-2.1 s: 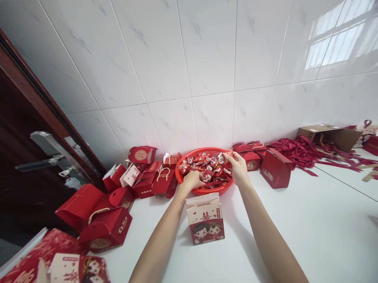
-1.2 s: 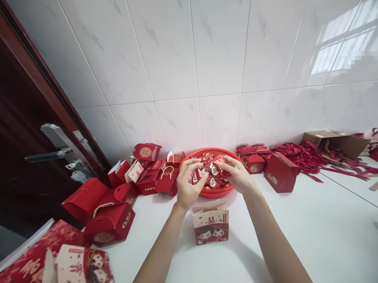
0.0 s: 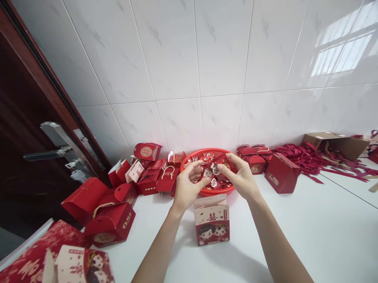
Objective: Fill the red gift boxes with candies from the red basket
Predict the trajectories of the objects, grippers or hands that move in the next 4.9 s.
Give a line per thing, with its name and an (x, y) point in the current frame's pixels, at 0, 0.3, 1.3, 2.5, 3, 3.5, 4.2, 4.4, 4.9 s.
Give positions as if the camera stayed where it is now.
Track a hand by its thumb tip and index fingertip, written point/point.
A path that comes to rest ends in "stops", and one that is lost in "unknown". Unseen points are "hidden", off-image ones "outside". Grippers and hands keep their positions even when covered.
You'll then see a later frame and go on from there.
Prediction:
red and cream gift box with cartoon couple: (212, 222) (212, 222) (211, 207) (210, 205) (222, 207) (227, 211) (267, 173) (266, 173) (270, 173)
red and cream gift box with cartoon couple: (83, 266) (83, 266) (83, 266) (83, 266) (83, 266) (83, 266) (83, 266) (83, 266) (119, 244)
handful of red and white wrapped candies: (216, 168) (218, 169) (213, 181) hidden hidden hidden hidden hidden hidden
left hand: (211, 179)/(203, 163) (214, 181)/(206, 163) (205, 202)/(208, 190) (207, 195)/(208, 191) (211, 198)/(222, 178) (217, 204)/(221, 201) (155, 223)/(158, 216) unknown
right hand: (217, 163)/(217, 163) (219, 163)/(220, 162) (212, 176)/(206, 175) (225, 171)/(221, 167) (237, 193)/(232, 182) (237, 195)/(237, 199) (272, 173)/(272, 169) (269, 175)/(276, 166) (264, 178)/(266, 171)

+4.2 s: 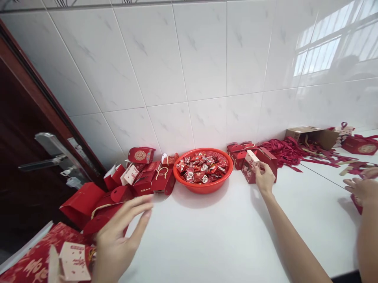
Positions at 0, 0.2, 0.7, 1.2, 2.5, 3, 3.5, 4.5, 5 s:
red and cream gift box with cartoon couple: (76, 262) (76, 262) (117, 236) (196, 203) (200, 204) stops
right hand: (255, 166)/(256, 163) (253, 168)/(259, 160) (247, 171)/(248, 164) (208, 197)/(207, 188) (213, 194)/(209, 192) (212, 195)/(211, 194) (212, 195)/(210, 193) (201, 179)/(203, 168) (209, 158)/(208, 164)

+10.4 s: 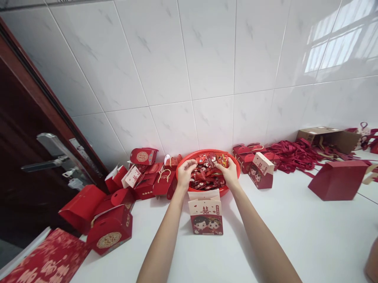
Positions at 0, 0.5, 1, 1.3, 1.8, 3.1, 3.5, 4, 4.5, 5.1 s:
red and gold candy packet bunch: (222, 162) (218, 158) (215, 172) (213, 171) (207, 195) hidden hidden hidden hidden hidden
small dark wrapped candy: hidden hidden hidden hidden hidden hidden (191, 168) (201, 172) (204, 177) hidden
left hand: (195, 166)/(195, 164) (198, 195)/(201, 195) (205, 207)/(208, 191) (204, 207)/(206, 192) (205, 209)/(209, 189) (188, 178)/(190, 178) (191, 172)/(194, 168) (206, 179)/(202, 166) (201, 178)/(199, 172) (201, 198)/(203, 181)
right hand: (215, 163)/(219, 159) (213, 163)/(215, 157) (212, 182)/(210, 169) (207, 178)/(208, 175) (211, 201)/(208, 199) (216, 184)/(213, 182) (215, 181)/(213, 179) (202, 172)/(207, 175) (203, 177)/(209, 178) (210, 185)/(207, 186)

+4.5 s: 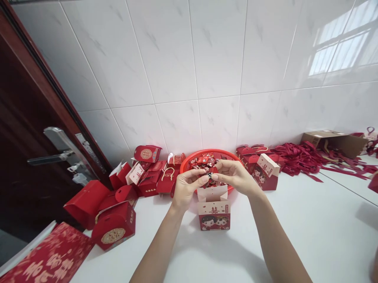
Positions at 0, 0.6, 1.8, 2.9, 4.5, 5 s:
red and cream gift box with cartoon couple: (214, 211) (213, 211) (214, 211) (259, 176) (268, 173) (268, 173)
red floral gift box with gold characters: (54, 254) (54, 254) (54, 254) (54, 254) (54, 254) (101, 215)
left hand: (209, 176)/(206, 171) (207, 197)/(209, 180) (209, 204)/(211, 204) (209, 191)/(213, 191) (133, 173)/(130, 169) unknown
right hand: (211, 175)/(217, 176) (217, 184)/(214, 185) (226, 197)/(227, 194) (267, 169)/(266, 173) (267, 151)/(267, 148) (262, 151)/(261, 150)

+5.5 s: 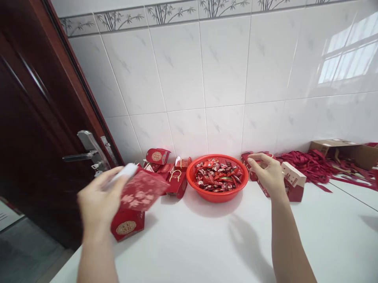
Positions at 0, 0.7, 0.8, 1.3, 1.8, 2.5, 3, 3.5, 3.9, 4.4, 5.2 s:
red floral gift box with gold characters: (141, 190) (205, 211) (208, 209) stops
red and orange candy packet bunch: hidden hidden hidden (221, 175) (221, 169) (227, 167) (227, 168) (230, 167) (230, 167) (230, 166) (225, 170)
left hand: (112, 180)/(105, 175) (209, 186)/(210, 186) (205, 173)/(208, 176) (218, 184)/(219, 174) (218, 172)/(221, 168) (205, 170)/(210, 170) (207, 177)/(212, 178) (205, 170)/(211, 169) (215, 189)/(219, 179) (216, 174)/(215, 180) (213, 165)/(207, 172)
right hand: (250, 158)/(249, 160) (235, 163)/(234, 165) (234, 164)/(233, 167) (225, 171)/(224, 172) (221, 166)/(223, 172) (224, 166)/(226, 166) (292, 161)/(294, 168) (238, 161)/(237, 161) (228, 166)/(229, 165) (228, 166)/(228, 165) (226, 168)/(228, 166)

